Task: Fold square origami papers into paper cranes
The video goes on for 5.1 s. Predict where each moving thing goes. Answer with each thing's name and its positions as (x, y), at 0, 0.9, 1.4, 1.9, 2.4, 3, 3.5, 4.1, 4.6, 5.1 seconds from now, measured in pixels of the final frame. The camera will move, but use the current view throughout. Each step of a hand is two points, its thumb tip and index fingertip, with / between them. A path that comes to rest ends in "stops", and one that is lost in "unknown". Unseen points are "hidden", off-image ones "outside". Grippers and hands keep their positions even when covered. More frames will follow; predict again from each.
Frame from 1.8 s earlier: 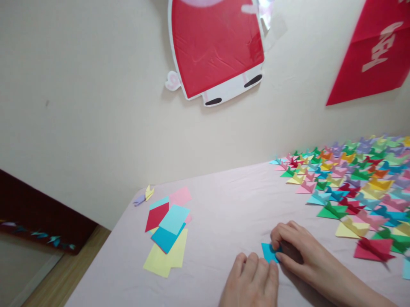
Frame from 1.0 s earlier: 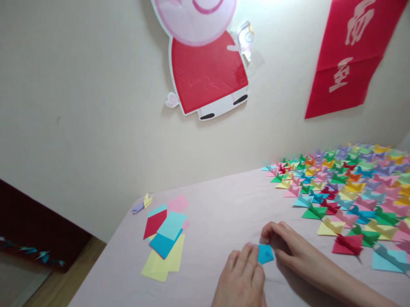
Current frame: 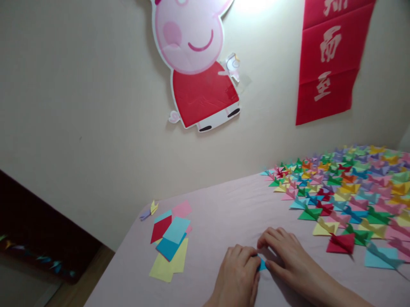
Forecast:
partly folded blue origami paper: (261, 265) (258, 263) (255, 260) (255, 260) (255, 260) (253, 259) (252, 258) (252, 259) (251, 254) (250, 252)
left hand: (254, 277)/(263, 268) (255, 271)/(258, 272) (248, 269)/(253, 268) (249, 261)/(251, 263) (248, 261)/(252, 261) (249, 262)/(252, 258) (243, 264)/(249, 256) (241, 269)/(250, 258) (243, 256)/(250, 254) (244, 246)/(245, 252)
right hand: (270, 261)/(261, 256) (266, 266)/(262, 268) (260, 258)/(263, 268) (259, 255)/(263, 263) (262, 256)/(264, 263) (263, 257)/(260, 260) (271, 261)/(258, 257) (272, 260)/(257, 256) (261, 260)/(253, 257) (252, 247)/(257, 257)

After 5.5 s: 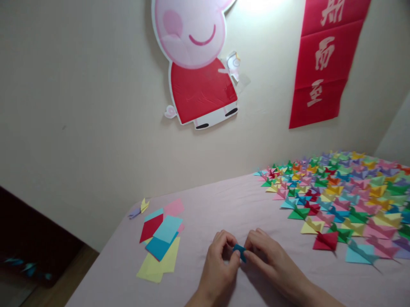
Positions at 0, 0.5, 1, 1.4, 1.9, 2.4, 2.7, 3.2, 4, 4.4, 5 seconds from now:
partly folded blue origami paper: (240, 252) (247, 258) (243, 251) (244, 257) (243, 255) (246, 253) (243, 252) (244, 253) (240, 239) (236, 235) (241, 241)
left hand: (237, 252)/(237, 252) (241, 253)/(244, 256) (234, 250)/(238, 242) (230, 258)/(245, 255) (240, 260)/(246, 257) (240, 245)/(240, 251) (239, 244)/(239, 251) (236, 241)/(240, 248) (238, 236)/(234, 228) (243, 239)/(242, 232) (247, 244)/(247, 239)
right hand: (244, 248)/(251, 260) (245, 247)/(248, 251) (248, 245)/(251, 253) (258, 259)/(245, 259) (254, 253)/(248, 260) (252, 244)/(252, 251) (251, 245)/(248, 248) (248, 244)/(243, 244) (244, 235)/(247, 239) (242, 232)/(241, 234) (240, 233)/(239, 238)

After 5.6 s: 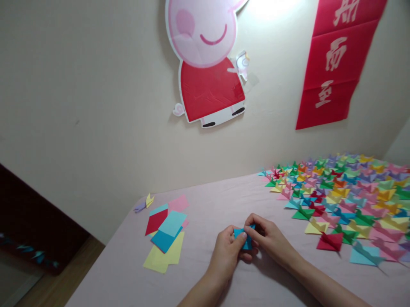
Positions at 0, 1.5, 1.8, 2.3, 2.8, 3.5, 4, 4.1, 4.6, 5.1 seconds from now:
left hand: (250, 230)/(248, 235) (265, 272)/(248, 240) (265, 273)/(248, 240) (265, 276)/(249, 241) (265, 274)/(250, 240) (255, 278)/(241, 246) (242, 276)/(238, 247) (238, 272)/(237, 247) (235, 259)/(243, 248) (239, 256)/(248, 247)
right hand: (243, 227)/(248, 233) (249, 227)/(249, 231) (248, 226)/(249, 231) (251, 228)/(249, 231) (249, 228)/(247, 224) (250, 225)/(244, 223) (257, 234)/(241, 230) (253, 241)/(240, 241) (245, 235)/(238, 233) (248, 246)/(246, 249)

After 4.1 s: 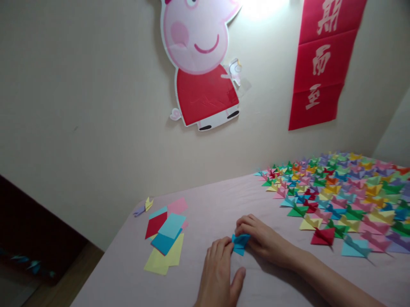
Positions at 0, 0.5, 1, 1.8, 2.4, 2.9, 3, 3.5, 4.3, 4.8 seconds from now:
left hand: (237, 270)/(236, 246) (234, 258)/(241, 247) (238, 254)/(246, 245) (240, 245)/(246, 245) (243, 239)/(245, 242) (241, 239)/(244, 240) (240, 240)/(243, 240) (239, 237)/(242, 239) (239, 238)/(242, 239) (238, 229)/(240, 236)
right hand: (251, 239)/(238, 240) (243, 234)/(237, 232) (246, 245)/(245, 247) (257, 237)/(250, 243) (249, 234)/(250, 241) (246, 232)/(250, 239) (246, 233)/(249, 239) (249, 237)/(246, 237) (246, 233)/(247, 237) (249, 234)/(247, 235)

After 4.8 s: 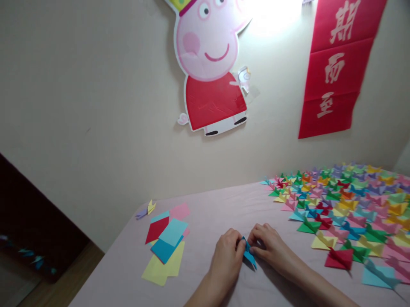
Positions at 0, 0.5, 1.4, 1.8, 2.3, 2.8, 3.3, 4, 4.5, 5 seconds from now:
partly folded blue origami paper: (249, 254) (248, 253) (248, 256) (248, 254) (248, 255) (247, 257) (247, 255) (247, 259) (251, 259) (253, 261)
left hand: (242, 241)/(244, 249) (249, 251)/(246, 249) (244, 240)/(248, 247) (244, 253)/(249, 247) (245, 257)/(248, 246) (245, 261)/(251, 249) (247, 264)/(252, 248) (247, 272)/(246, 238) (243, 277)/(243, 236) (242, 277)/(250, 251)
right hand: (254, 247)/(251, 248) (251, 246)/(251, 250) (254, 247)/(251, 249) (252, 247)/(250, 249) (255, 248)/(252, 250) (254, 253)/(254, 254) (254, 252)/(254, 254) (255, 255)/(248, 252) (256, 257)/(246, 259) (260, 260)/(251, 263)

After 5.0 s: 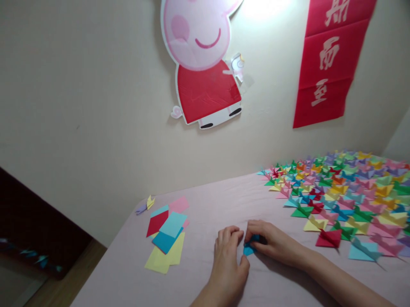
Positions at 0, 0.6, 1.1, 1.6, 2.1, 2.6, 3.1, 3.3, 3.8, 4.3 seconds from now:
left hand: (240, 261)/(247, 237) (239, 261)/(253, 255) (262, 272)/(260, 250) (265, 271)/(258, 252) (267, 271)/(259, 252) (267, 274)/(257, 250) (265, 273)/(258, 250) (264, 273)/(258, 250) (265, 277)/(257, 253) (262, 286)/(251, 263)
right hand: (256, 245)/(248, 248) (256, 243)/(250, 246) (257, 239)/(249, 240) (251, 230)/(261, 240) (251, 230)/(260, 239) (254, 225)/(260, 235) (255, 230)/(256, 231) (257, 225)/(256, 229) (254, 229)/(252, 225) (254, 229)/(252, 225)

